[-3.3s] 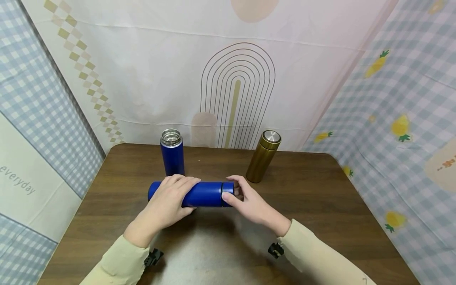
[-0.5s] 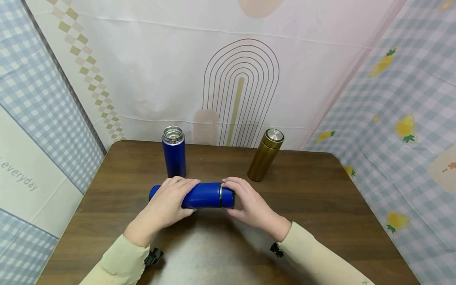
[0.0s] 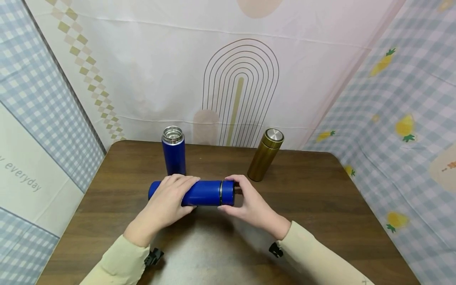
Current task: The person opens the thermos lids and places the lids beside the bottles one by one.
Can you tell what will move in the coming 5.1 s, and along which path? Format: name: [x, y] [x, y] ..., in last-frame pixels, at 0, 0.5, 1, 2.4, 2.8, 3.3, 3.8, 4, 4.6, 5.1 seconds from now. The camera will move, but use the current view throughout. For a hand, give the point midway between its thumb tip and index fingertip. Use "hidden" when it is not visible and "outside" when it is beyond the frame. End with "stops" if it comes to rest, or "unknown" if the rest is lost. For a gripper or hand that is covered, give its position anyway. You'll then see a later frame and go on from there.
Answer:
slim blue thermos bottle: [188, 192] [189, 191] [189, 191] [185, 190] [187, 188] [199, 178] [205, 167] [206, 161] [209, 157] [208, 157]
blue thermos lid: [228, 193] [229, 192] [229, 192] [235, 187] [237, 187] [238, 189] [237, 192] [235, 192] [229, 194] [224, 193]
left hand: [200, 193] [200, 192] [200, 192] [195, 189] [195, 188] [202, 180] [210, 167] [212, 162] [211, 154] [211, 153]
right hand: [225, 193] [227, 187] [225, 192] [231, 188] [235, 188] [235, 189] [234, 191] [233, 192] [228, 193] [223, 192]

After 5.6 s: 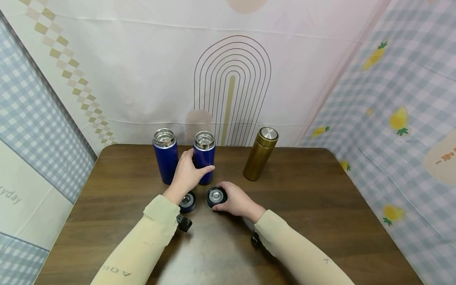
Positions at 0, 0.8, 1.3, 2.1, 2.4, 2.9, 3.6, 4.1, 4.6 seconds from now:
gold thermos lid: [268, 136] [268, 136] [268, 136] [268, 136] [268, 136] [268, 136] [268, 136] [267, 139] [265, 151]
left hand: [207, 156] [207, 155] [206, 155] [210, 168] [216, 172] [230, 170] [252, 159] [259, 155] [260, 162]
right hand: [216, 197] [216, 198] [215, 196] [238, 190] [247, 186] [270, 169] [273, 137] [266, 139] [263, 150]

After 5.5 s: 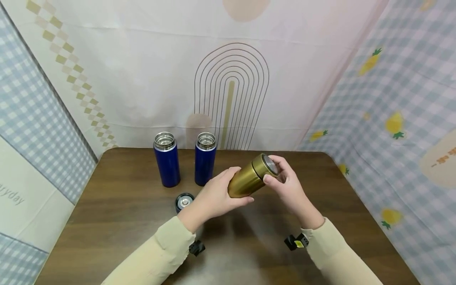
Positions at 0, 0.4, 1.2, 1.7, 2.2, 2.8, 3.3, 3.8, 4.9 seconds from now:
gold thermos bottle: [242, 184] [228, 189] [204, 189] [204, 193] [202, 194] [201, 193] stops
gold thermos lid: [265, 166] [254, 176] [244, 185] [243, 189] [242, 190] [242, 192] [239, 193] stops
left hand: [250, 184] [236, 188] [220, 187] [220, 191] [219, 192] [217, 196] stops
right hand: [265, 168] [256, 178] [240, 183] [240, 188] [239, 191] [237, 194] [233, 194] [237, 185] [236, 191]

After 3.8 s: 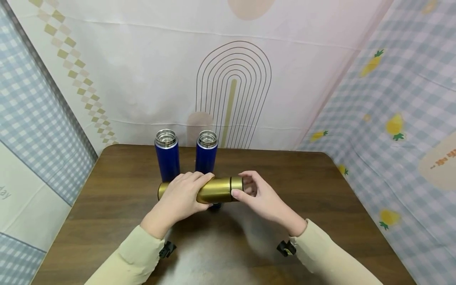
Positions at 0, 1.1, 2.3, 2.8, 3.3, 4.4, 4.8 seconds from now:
gold thermos lid: [237, 188] [238, 190] [235, 192] [235, 195] [237, 199] [235, 197] [236, 194]
right hand: [238, 184] [237, 190] [235, 189] [234, 195] [233, 199] [233, 197] [233, 190]

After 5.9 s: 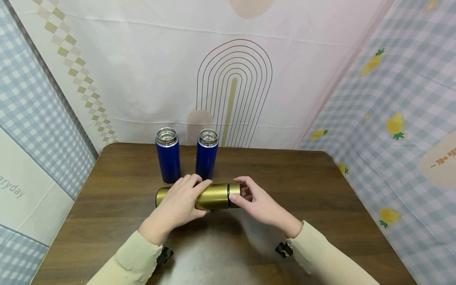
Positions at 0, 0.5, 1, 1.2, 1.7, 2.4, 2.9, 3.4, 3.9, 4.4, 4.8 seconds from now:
gold thermos bottle: [195, 197] [195, 197] [195, 197] [196, 197] [194, 197] [190, 197] [193, 194] [193, 193] [192, 194] [203, 186] [216, 176]
gold thermos lid: [234, 194] [234, 194] [235, 195] [234, 196] [233, 196] [231, 196] [235, 195] [235, 194] [240, 193] [250, 188] [252, 189]
left hand: [212, 196] [211, 197] [211, 197] [211, 197] [210, 196] [207, 195] [208, 194] [208, 193] [207, 192] [209, 184] [222, 175]
right hand: [234, 188] [232, 192] [233, 191] [233, 194] [232, 196] [233, 197] [233, 197] [233, 191] [238, 193] [246, 186] [248, 188]

